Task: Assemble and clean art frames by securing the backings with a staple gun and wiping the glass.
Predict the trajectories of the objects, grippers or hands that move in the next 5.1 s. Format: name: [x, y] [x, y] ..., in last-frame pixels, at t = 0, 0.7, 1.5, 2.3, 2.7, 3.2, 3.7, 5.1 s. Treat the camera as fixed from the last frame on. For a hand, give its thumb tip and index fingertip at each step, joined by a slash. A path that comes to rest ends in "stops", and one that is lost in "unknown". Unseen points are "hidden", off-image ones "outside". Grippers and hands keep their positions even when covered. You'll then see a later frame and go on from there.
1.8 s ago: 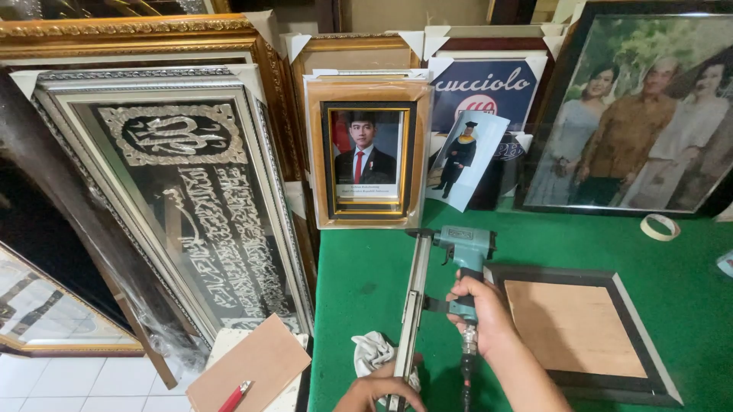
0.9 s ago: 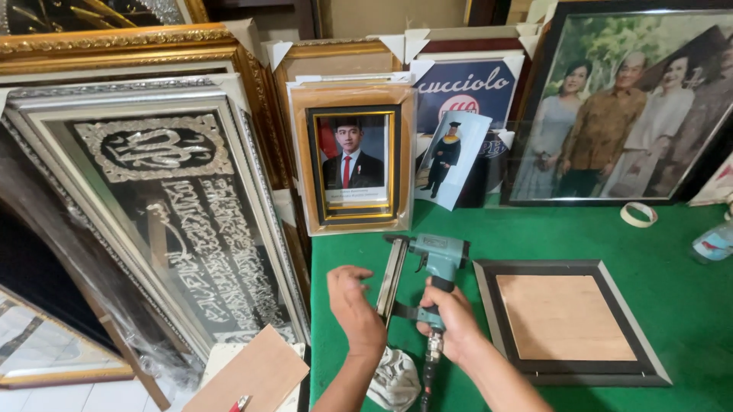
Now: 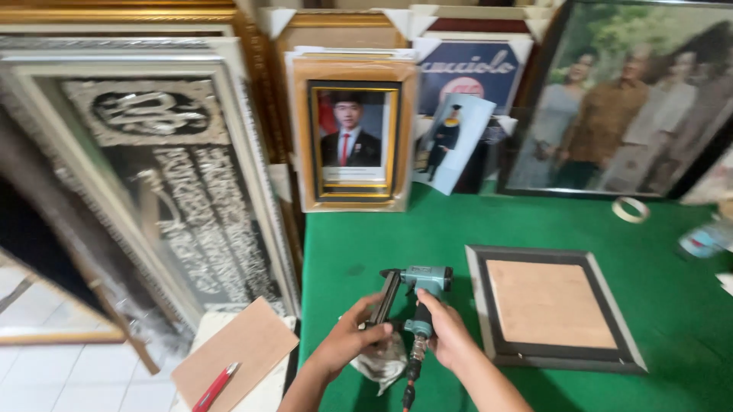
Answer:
teal pneumatic staple gun: [415, 302] [338, 314] [420, 258] [421, 253] [437, 227] [403, 273] [412, 276] [564, 269]
left hand: [391, 325]/[388, 295] [326, 382]/[322, 379] [404, 251]/[382, 212] [393, 247]/[385, 207] [388, 219]/[390, 181] [375, 261]/[377, 250] [321, 262]/[363, 277] [555, 378]/[535, 363]
right hand: [417, 290]/[417, 303] [351, 297]/[349, 310] [424, 254]/[418, 253] [429, 252]/[420, 248] [458, 227]/[446, 231] [420, 259]/[413, 270] [426, 266]/[421, 274] [561, 277]/[559, 262]

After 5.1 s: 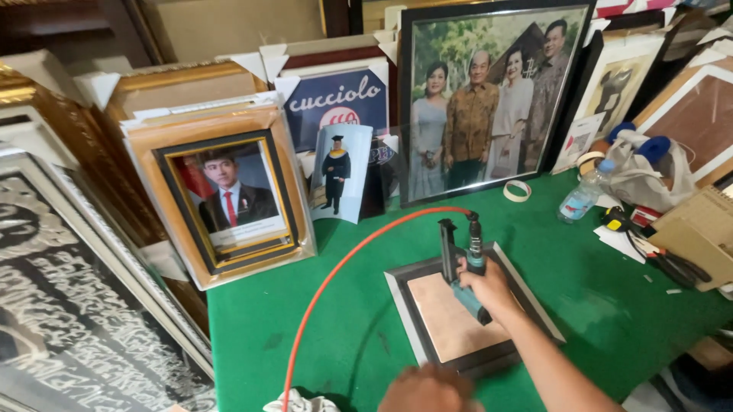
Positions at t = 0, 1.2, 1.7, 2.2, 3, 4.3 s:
teal pneumatic staple gun: [464, 272] [466, 275] [446, 263] [478, 285] [450, 271] [478, 280]
gold picture frame with graduation group photo: [467, 311] [467, 311] [467, 311] [471, 305] [466, 310] [443, 314]
left hand: [477, 403]/[459, 390] [441, 319]/[433, 290] [443, 322]/[434, 292] [431, 331]/[399, 307] [422, 291]/[391, 275] [412, 302]/[384, 280]
right hand: [464, 282]/[458, 267] [467, 289]/[465, 277] [445, 270]/[443, 260] [483, 305]/[480, 290] [454, 287]/[449, 276] [483, 299]/[476, 286]

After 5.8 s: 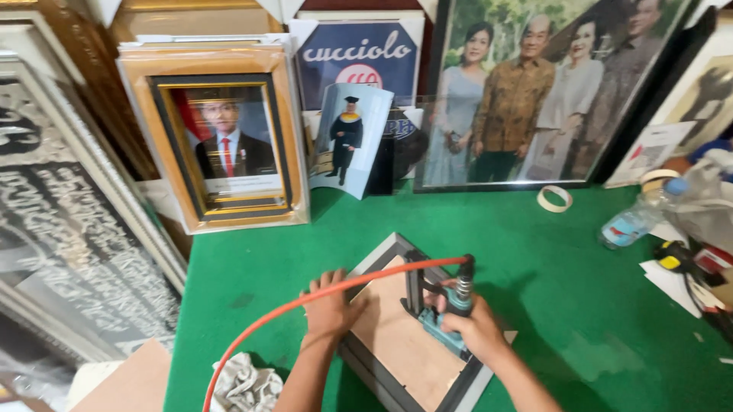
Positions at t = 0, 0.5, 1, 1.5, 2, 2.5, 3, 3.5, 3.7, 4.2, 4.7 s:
teal pneumatic staple gun: [438, 309] [375, 284] [401, 290] [220, 305] [229, 295] stops
gold picture frame with graduation group photo: [407, 338] [408, 338] [397, 342] [367, 334] [366, 335] [399, 328] [408, 330] [410, 333] [404, 332] [403, 335] [412, 338]
left hand: [368, 297]/[345, 276] [354, 308]/[341, 280] [345, 322]/[324, 294] outside/[253, 410] [254, 406]/[256, 385] [371, 320]/[355, 285] [373, 321]/[359, 287] [369, 323]/[362, 290] [366, 361]/[351, 323] outside/[399, 386] outside/[405, 385]
right hand: [443, 325]/[439, 300] [371, 302]/[370, 288] [403, 316]/[401, 298] [206, 325]/[206, 328] [332, 317]/[323, 300] [449, 316]/[439, 294] [452, 324]/[441, 298] [479, 408]/[462, 375] outside/[456, 375] outside/[455, 370] [464, 370]/[442, 346]

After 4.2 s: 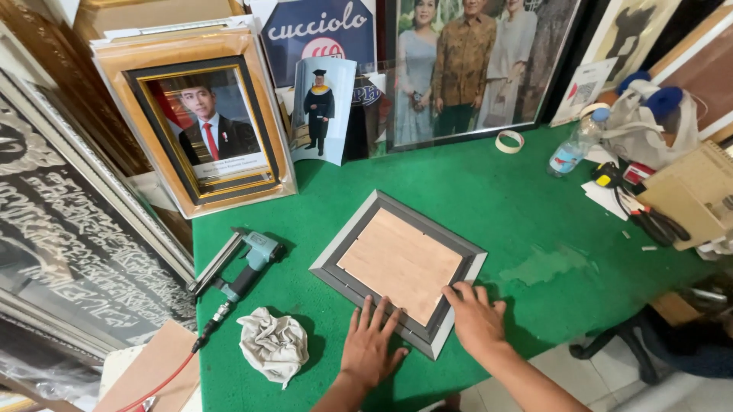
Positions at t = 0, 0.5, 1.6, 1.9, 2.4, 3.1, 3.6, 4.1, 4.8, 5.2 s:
gold picture frame with graduation group photo: [399, 267] [406, 268] [406, 269] [418, 222] [407, 260] [397, 279] stops
white cleaning cloth: [274, 343] [274, 343] [274, 343] [274, 343] [274, 343] [273, 327] [421, 256] [396, 247] [418, 310] [404, 283]
left hand: [408, 350]/[401, 307] [420, 345]/[406, 306] [361, 273]/[338, 290] [321, 247]/[332, 235] [344, 249]/[352, 245] [295, 330]/[279, 330] [334, 316]/[319, 296] [336, 319]/[317, 294] [338, 320]/[320, 295] [336, 320]/[314, 297]
right hand: [479, 319]/[443, 289] [451, 285]/[430, 271] [427, 215]/[427, 220] [461, 173]/[463, 183] [430, 305]/[416, 309] [398, 326]/[385, 308] [406, 279]/[402, 251] [372, 255]/[369, 248] [382, 319]/[379, 314] [382, 283]/[372, 277]

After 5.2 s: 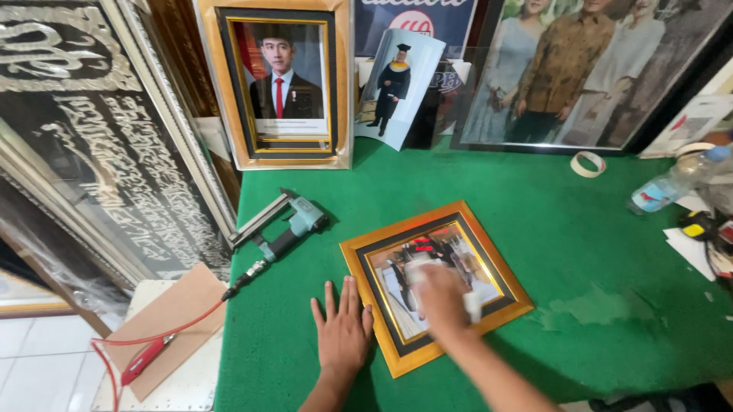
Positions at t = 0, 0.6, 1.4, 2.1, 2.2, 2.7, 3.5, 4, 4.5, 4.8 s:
gold picture frame with graduation group photo: [433, 283] [433, 283] [433, 283] [433, 283] [433, 283] [433, 283] [433, 283] [430, 282] [436, 286] [439, 258]
white cleaning cloth: [441, 286] [386, 308] [512, 296] [418, 249] [407, 258] [471, 309] [469, 266] [541, 292] [527, 342] [539, 315]
left hand: [369, 307]/[351, 278] [370, 307]/[353, 276] [369, 306]/[354, 277] [380, 293]/[352, 269] [380, 292]/[351, 269] [380, 295]/[351, 271] [381, 293]/[352, 270] [388, 257]/[362, 232] [444, 227]/[414, 228] [442, 193]/[436, 198]
right hand: [425, 281]/[414, 272] [384, 316]/[373, 295] [474, 289]/[476, 266] [400, 262]/[394, 238] [383, 272]/[370, 249] [443, 326]/[431, 323] [438, 249]/[437, 239] [530, 267]/[518, 258] [533, 309]/[522, 313] [541, 277]/[530, 280]

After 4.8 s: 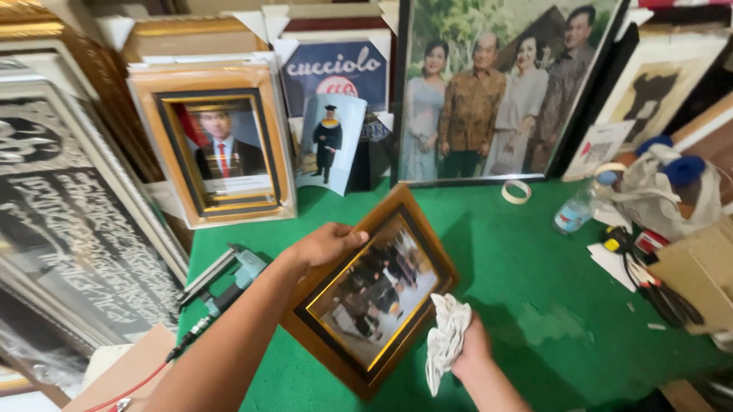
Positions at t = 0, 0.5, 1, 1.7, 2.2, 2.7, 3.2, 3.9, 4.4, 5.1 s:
gold picture frame with graduation group photo: [372, 292] [343, 235] [352, 263] [377, 263] [386, 260] [381, 262] [371, 274] [353, 289] [352, 280] [335, 278]
white cleaning cloth: [446, 339] [432, 280] [441, 262] [375, 257] [356, 278] [366, 230] [414, 227] [393, 273] [381, 256] [334, 298]
left hand: [361, 233]/[362, 237] [324, 271]/[314, 253] [290, 293]/[312, 283] [324, 309]/[341, 299] [324, 303]/[345, 289] [329, 310]/[348, 291] [326, 310]/[338, 302] [302, 278]/[327, 275] [296, 268]/[319, 266] [282, 270]/[290, 263]
right hand: [458, 302]/[450, 305] [427, 240]/[420, 245] [416, 239]/[413, 232] [349, 255]/[331, 250] [334, 285]/[320, 263] [352, 230]/[341, 223] [393, 218]/[387, 207] [366, 270]/[365, 253] [367, 256]/[356, 244] [318, 300]/[318, 295]

